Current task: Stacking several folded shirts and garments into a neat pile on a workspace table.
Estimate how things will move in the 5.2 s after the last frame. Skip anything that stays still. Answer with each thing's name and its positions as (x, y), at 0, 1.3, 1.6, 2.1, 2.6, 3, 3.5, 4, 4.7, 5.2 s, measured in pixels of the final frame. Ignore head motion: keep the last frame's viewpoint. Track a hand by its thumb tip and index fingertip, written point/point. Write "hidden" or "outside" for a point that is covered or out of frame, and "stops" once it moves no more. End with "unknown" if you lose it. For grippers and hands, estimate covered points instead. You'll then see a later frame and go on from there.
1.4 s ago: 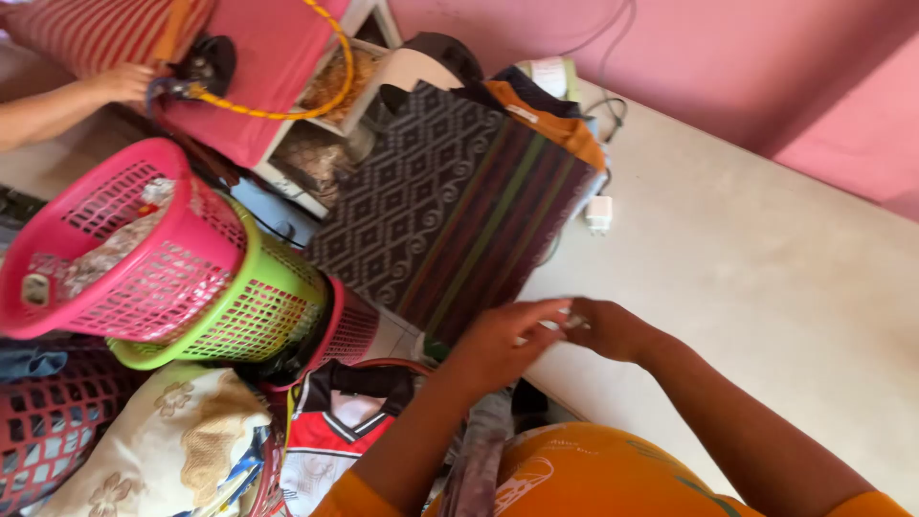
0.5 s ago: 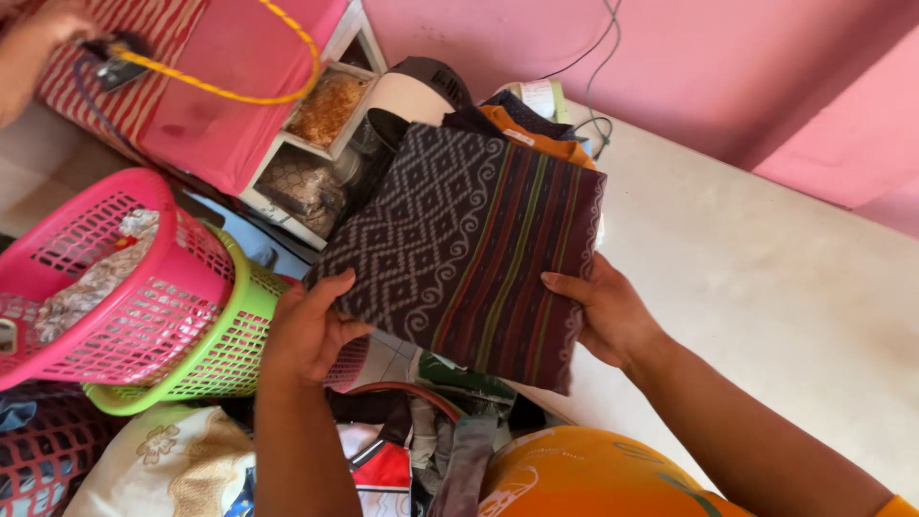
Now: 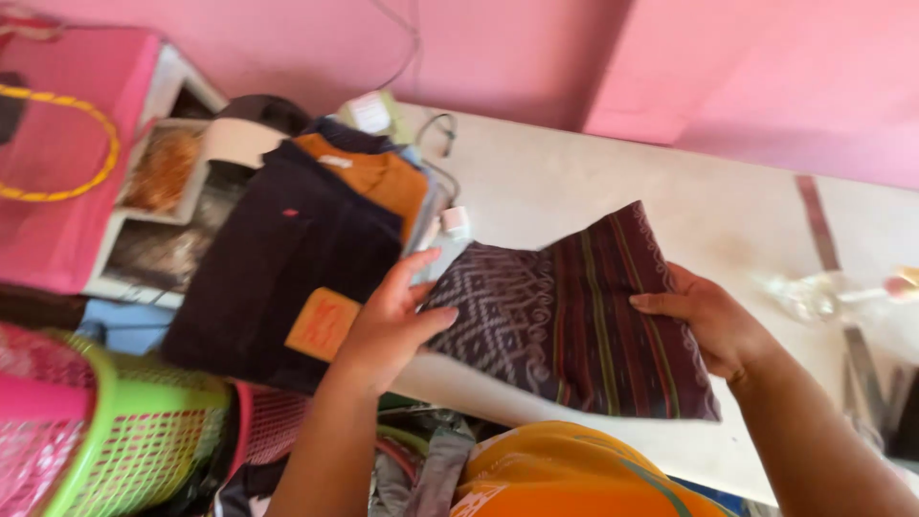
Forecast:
folded dark patterned woven cloth: (567, 323) (619, 285) (692, 230) stops
folded dark jeans: (287, 270) (287, 270) (301, 282) (301, 280) (463, 274) (661, 272) (634, 283) (630, 281) (626, 284) (621, 281)
left hand: (448, 322)/(443, 253) (501, 338)/(500, 309) (222, 289)/(201, 267) (249, 307)/(204, 290) (457, 322)/(444, 260) (621, 274)/(593, 237) (577, 292)/(560, 267) (570, 300)/(542, 279) (578, 318)/(540, 300) (584, 357)/(595, 328)
right hand: (645, 307)/(625, 275) (648, 330)/(667, 295) (500, 349)/(490, 330) (464, 348)/(460, 338) (564, 333)/(513, 323) (699, 301)/(719, 290) (666, 328)/(706, 299) (664, 327)/(706, 305) (676, 334)/(702, 315) (615, 357)/(612, 314)

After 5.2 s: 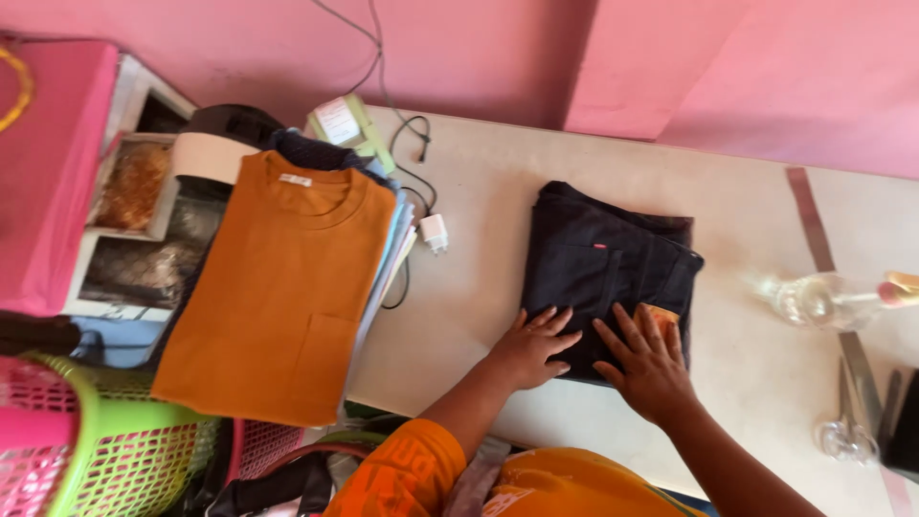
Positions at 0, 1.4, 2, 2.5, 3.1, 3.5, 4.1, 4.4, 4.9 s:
folded orange T-shirt: (280, 287) (303, 290) (305, 305) (477, 374) (602, 284) stops
left hand: (566, 367)/(578, 337) (207, 377)/(189, 375) (123, 360)/(182, 355) (362, 323)/(389, 313) (542, 328)/(524, 302) (534, 334)/(520, 307) (534, 336)/(515, 305) (595, 381)/(620, 345) (591, 387)/(610, 350)
right hand: (598, 367)/(596, 323) (295, 403)/(334, 382) (336, 332)/(350, 313) (573, 352)/(558, 356) (664, 352)/(675, 324) (664, 368)/(676, 343) (657, 370)/(673, 351) (624, 303)/(648, 254) (598, 283)/(612, 240)

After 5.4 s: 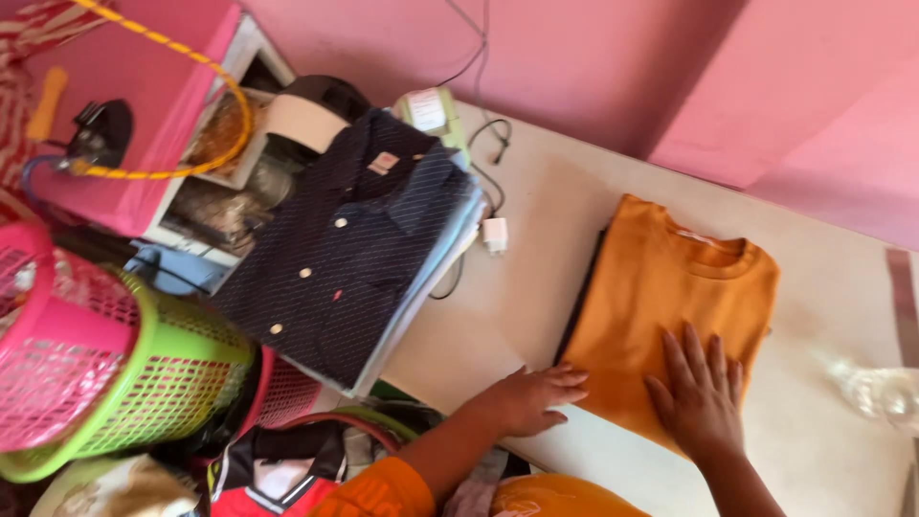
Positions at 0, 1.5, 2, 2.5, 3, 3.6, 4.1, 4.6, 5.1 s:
navy polka-dot shirt: (345, 247) (363, 273) (510, 353) (627, 319) (641, 323) (661, 323) (665, 330) (663, 321) (663, 321)
left hand: (560, 422)/(583, 393) (260, 316)/(253, 283) (423, 353)/(390, 323) (571, 263)/(550, 255) (576, 330)/(550, 312) (584, 333)/(575, 339) (611, 296)/(594, 287) (602, 321)/(581, 303) (583, 339)/(562, 338)
right hand: (647, 383)/(671, 334) (386, 336)/(399, 307) (535, 413)/(523, 313) (760, 342)/(742, 235) (696, 411)/(716, 367) (737, 352)/(742, 345) (743, 309)/(749, 313) (738, 325)/(751, 325) (722, 362)/(743, 364)

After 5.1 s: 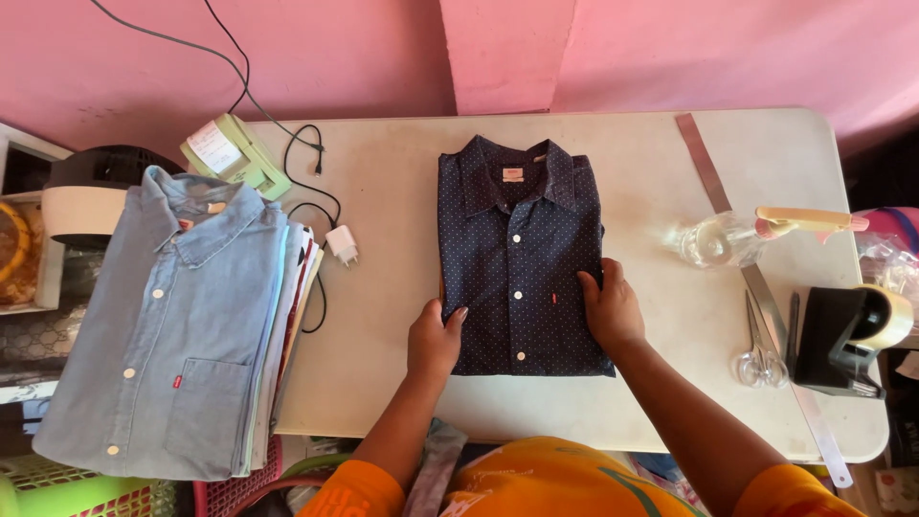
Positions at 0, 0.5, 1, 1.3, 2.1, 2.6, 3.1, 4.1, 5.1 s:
light blue denim shirt: (165, 327) (165, 327) (165, 327) (165, 327) (165, 327) (165, 327) (165, 327) (200, 372) (506, 267)
left hand: (463, 310)/(448, 316) (539, 335)/(538, 292) (537, 337)/(533, 291) (506, 342)/(469, 293) (500, 344)/(457, 296) (505, 360)/(466, 302) (192, 417)/(177, 400) (162, 507)/(208, 459) (439, 292)/(418, 255)
right hand: (581, 275)/(601, 267) (519, 261)/(515, 220) (486, 242)/(483, 206) (473, 236)/(472, 203) (515, 242)/(537, 203) (514, 348)/(517, 296) (440, 348)/(431, 331) (228, 409)/(228, 369) (570, 301)/(577, 246)

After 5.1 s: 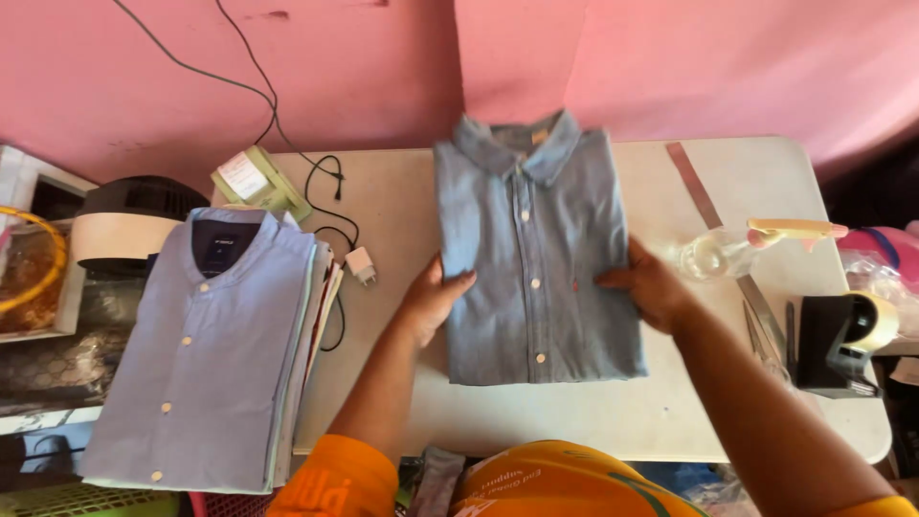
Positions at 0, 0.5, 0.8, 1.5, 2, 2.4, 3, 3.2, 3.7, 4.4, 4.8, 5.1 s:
lavender band-collar shirt: (198, 352) (198, 352) (198, 352) (198, 352) (198, 352) (198, 352) (198, 352) (198, 352) (269, 322) (330, 371) (436, 322) (534, 206)
left hand: (476, 277)/(452, 247) (473, 301)/(455, 268) (474, 306)/(455, 276) (561, 306)/(531, 251) (532, 280)/(516, 241) (507, 304)/(501, 262) (226, 464)/(211, 478) (233, 460)/(234, 469) (235, 451)/(220, 469) (187, 482)/(265, 435) (354, 326)/(353, 290) (473, 236)/(449, 187)
right hand: (598, 284)/(601, 235) (601, 291)/(606, 256) (601, 296)/(611, 258) (553, 232)/(557, 193) (542, 267)/(549, 222) (549, 298)/(556, 250) (390, 354)/(379, 341) (342, 406)/(333, 397) (307, 432)/(307, 431) (375, 402)/(359, 366) (502, 328)/(474, 253) (614, 257)/(612, 171)

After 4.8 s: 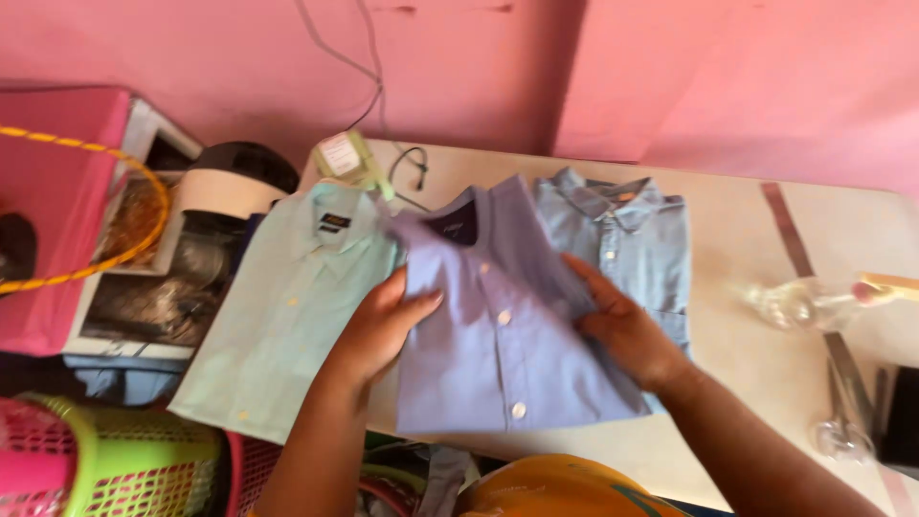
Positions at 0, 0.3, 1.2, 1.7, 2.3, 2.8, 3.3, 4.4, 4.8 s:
lavender band-collar shirt: (505, 316) (635, 215) (615, 290) stops
mint green collared shirt: (284, 313) (284, 313) (284, 313) (284, 313) (284, 313) (284, 313) (284, 313) (284, 313) (337, 311)
left hand: (436, 303)/(436, 270) (565, 236)/(545, 185) (554, 322)/(531, 296) (592, 325)/(568, 280) (655, 363)/(653, 314) (624, 371)/(599, 310) (622, 371)/(611, 315) (300, 405)/(290, 417) (278, 406)/(283, 408)
right hand: (581, 331)/(561, 254) (712, 280)/(724, 191) (684, 331)/(693, 307) (687, 328)/(708, 304) (644, 254)/(647, 222) (604, 244)/(613, 212) (548, 244)/(543, 213) (457, 354)/(452, 333) (364, 386)/(367, 398)

